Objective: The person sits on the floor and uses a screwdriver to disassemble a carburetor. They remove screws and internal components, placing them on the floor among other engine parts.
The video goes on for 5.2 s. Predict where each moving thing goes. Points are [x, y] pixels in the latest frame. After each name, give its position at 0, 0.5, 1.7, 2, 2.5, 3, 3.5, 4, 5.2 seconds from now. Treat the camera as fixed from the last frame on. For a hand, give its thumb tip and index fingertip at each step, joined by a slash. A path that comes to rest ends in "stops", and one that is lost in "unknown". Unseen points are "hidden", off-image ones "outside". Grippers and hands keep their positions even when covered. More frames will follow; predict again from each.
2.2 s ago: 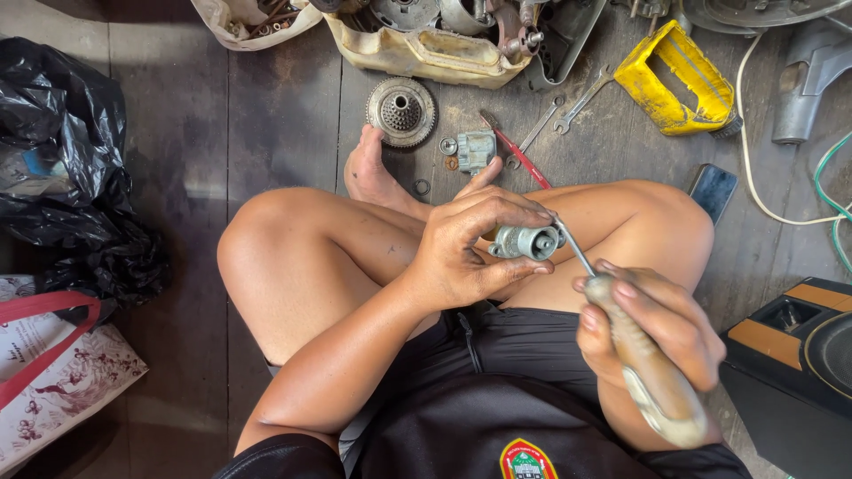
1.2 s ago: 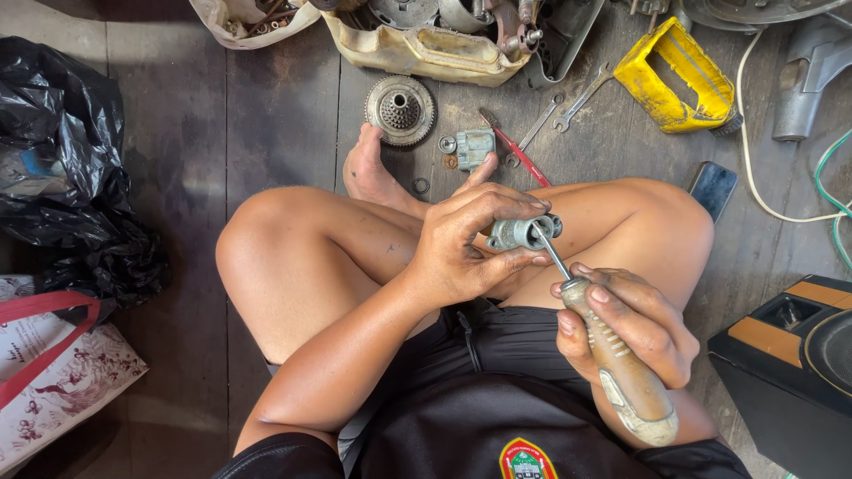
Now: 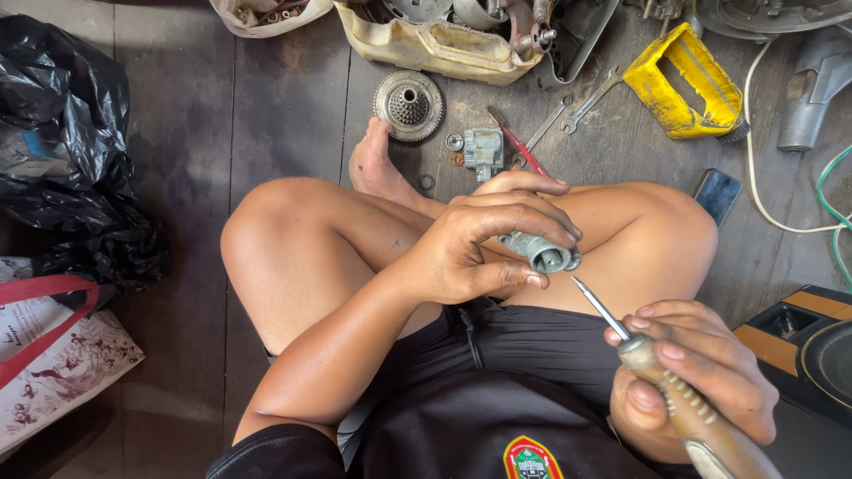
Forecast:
screwdriver with tan and cream handle: [676, 394] [644, 347] [659, 297] [680, 302] [668, 285] [625, 248] [594, 237] [600, 210] [613, 219]
gray metal carburetor body with yellow float: [542, 250] [539, 247] [532, 231] [530, 230] [528, 238] [508, 232] [494, 240] [499, 235] [502, 227]
left hand: [545, 291]/[563, 248] [545, 285]/[561, 241] [546, 267]/[550, 220] [545, 264]/[551, 222] [543, 266]/[550, 225] [529, 260]/[531, 233] [515, 261]/[515, 239] [519, 253]/[515, 233] [521, 257]/[523, 222]
right hand: [646, 389]/[675, 350] [591, 300]/[635, 288] [616, 272]/[659, 250] [638, 288]/[665, 259] [615, 270]/[635, 246] [576, 248]/[585, 225] [558, 240]/[557, 223] [567, 214]/[563, 201] [565, 221]/[566, 206]

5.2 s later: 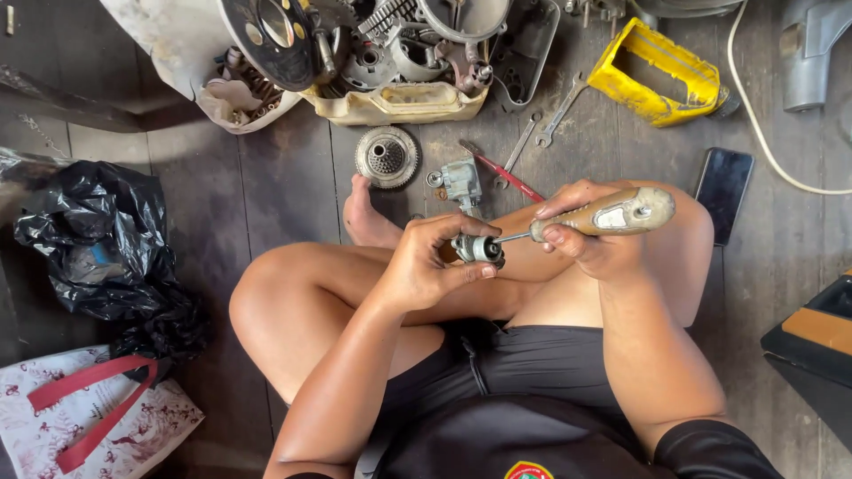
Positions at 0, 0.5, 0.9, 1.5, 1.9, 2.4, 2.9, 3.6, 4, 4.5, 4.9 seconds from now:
screwdriver with tan and cream handle: [586, 221] [621, 257] [600, 262] [613, 294] [616, 291] [607, 308] [644, 302] [609, 304] [610, 303] [577, 309] [597, 299]
left hand: [499, 273]/[495, 241] [506, 272]/[496, 227] [506, 276]/[493, 232] [501, 281]/[493, 237] [502, 274]/[492, 233] [501, 288]/[499, 243] [502, 283]/[500, 238] [508, 280]/[498, 243] [511, 277]/[491, 241] [515, 265]/[485, 238] [509, 266]/[478, 236]
right hand: [537, 232]/[540, 216] [570, 264]/[583, 234] [546, 271]/[563, 238] [566, 294]/[576, 264] [575, 278]/[596, 254] [557, 298]/[566, 277] [591, 294]/[613, 265] [560, 296]/[579, 270] [560, 292]/[579, 267] [534, 294]/[548, 272] [550, 288]/[574, 265]

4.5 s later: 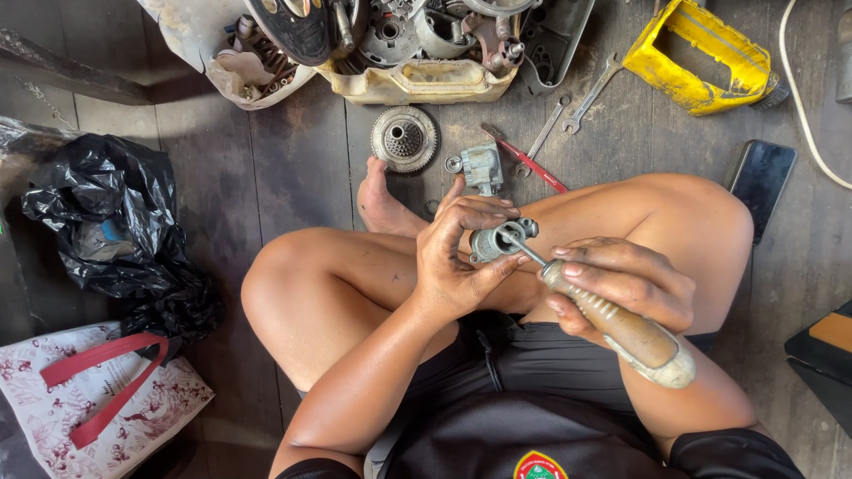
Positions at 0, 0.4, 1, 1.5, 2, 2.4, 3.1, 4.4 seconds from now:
screwdriver with tan and cream handle: [596, 309] [618, 299] [610, 271] [611, 275] [608, 266] [613, 260] [603, 251] [582, 300]
left hand: [532, 258]/[502, 228] [525, 258]/[494, 226] [523, 251]/[507, 218] [522, 247]/[504, 216] [523, 240]/[507, 209] stops
right hand: [551, 290]/[568, 269] [569, 284]/[596, 262] [564, 259]/[586, 237] [564, 264]/[586, 238] [557, 241]/[576, 231] [557, 246]/[576, 236] [551, 239]/[565, 226] [535, 267]/[550, 253]

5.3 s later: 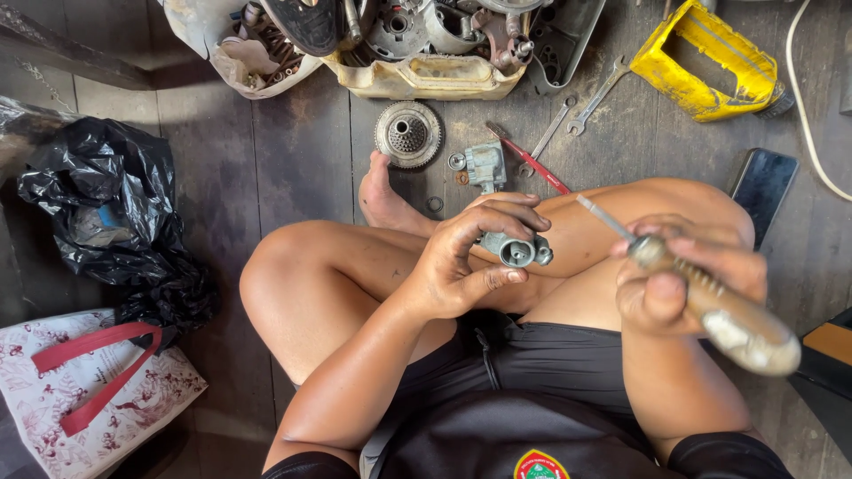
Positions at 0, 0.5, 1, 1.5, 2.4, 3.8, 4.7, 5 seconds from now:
screwdriver with tan and cream handle: [692, 287] [656, 184] [653, 251] [594, 301] [591, 224] [599, 275] [719, 231] [652, 313]
gray metal carburetor body with yellow float: [514, 247] [581, 431] [491, 218] [509, 231] [505, 222] [498, 225] [487, 221] [484, 225]
left hand: [526, 282]/[525, 241] [540, 452]/[598, 438] [513, 244]/[500, 201] [516, 251]/[520, 216] [522, 242]/[516, 208] [513, 241]/[508, 211] [471, 224]/[496, 191] [458, 215]/[498, 197]
right hand: [665, 280]/[687, 246] [634, 173]/[652, 157] [615, 240]/[639, 206] [549, 280]/[576, 256] [555, 210]/[565, 203] [545, 269]/[566, 242] [698, 222]/[723, 197] [612, 306]/[637, 268]

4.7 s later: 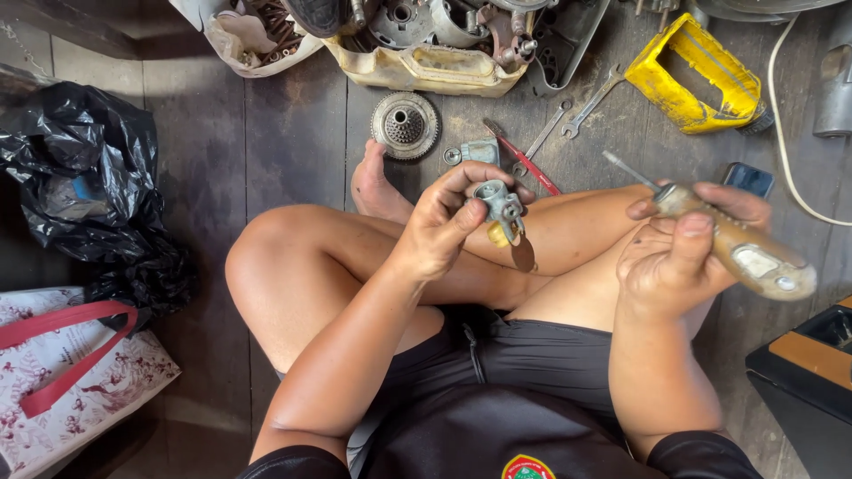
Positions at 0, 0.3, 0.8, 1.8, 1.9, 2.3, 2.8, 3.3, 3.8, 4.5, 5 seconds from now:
screwdriver with tan and cream handle: [719, 232] [657, 305] [632, 330] [576, 250] [579, 250] [582, 248] [592, 240] [606, 291] [584, 291] [556, 292] [550, 279]
gray metal carburetor body with yellow float: [499, 210] [498, 213] [501, 224] [502, 208] [503, 208] [506, 211] [502, 214] [507, 211] [492, 224] [491, 220] [493, 227]
left hand: [485, 211]/[508, 182] [475, 201]/[512, 187] [482, 212]/[517, 199] [517, 228]/[517, 190] [519, 226]/[516, 190] [524, 226]/[518, 190] [529, 231]/[523, 194] [489, 189]/[511, 181] [483, 192]/[499, 196] [487, 194]/[512, 192] [487, 195]/[507, 202]
right hand: [701, 221]/[725, 199] [619, 298]/[645, 263] [589, 324]/[623, 290] [521, 231]/[540, 202] [526, 223]/[540, 206] [529, 222]/[546, 211] [542, 210]/[552, 204] [551, 271]/[581, 233] [535, 273]/[542, 258] [527, 261]/[510, 260] [535, 246]/[524, 240]

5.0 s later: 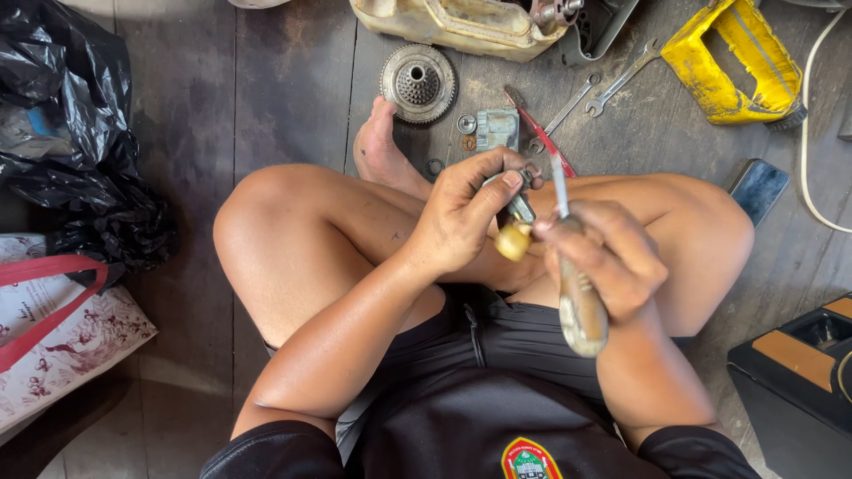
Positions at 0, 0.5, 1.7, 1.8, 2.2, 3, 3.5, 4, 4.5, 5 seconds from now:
screwdriver with tan and cream handle: [574, 273] [639, 247] outside outside [738, 189] [636, 373] [616, 352] [619, 352] [644, 354] [686, 347]
gray metal carburetor body with yellow float: [515, 210] [520, 212] [503, 206] [499, 197] [501, 229] [523, 230] [513, 217] [522, 220] [527, 219] [529, 182]
left hand: [514, 173]/[534, 184] [517, 179]/[539, 185] [512, 186]/[516, 183] [504, 186]/[512, 180] [495, 252]/[530, 223] [518, 240]/[547, 211] [536, 242]/[551, 204] [544, 250]/[559, 203] [535, 251]/[561, 201] [505, 160]/[550, 140]
right hand: [559, 235]/[550, 228] [585, 203]/[585, 187] outside outside [710, 195]/[679, 146] [571, 322]/[602, 311] [554, 304]/[579, 292] [558, 311]/[582, 300] [588, 328]/[615, 302] [657, 349]/[674, 272]

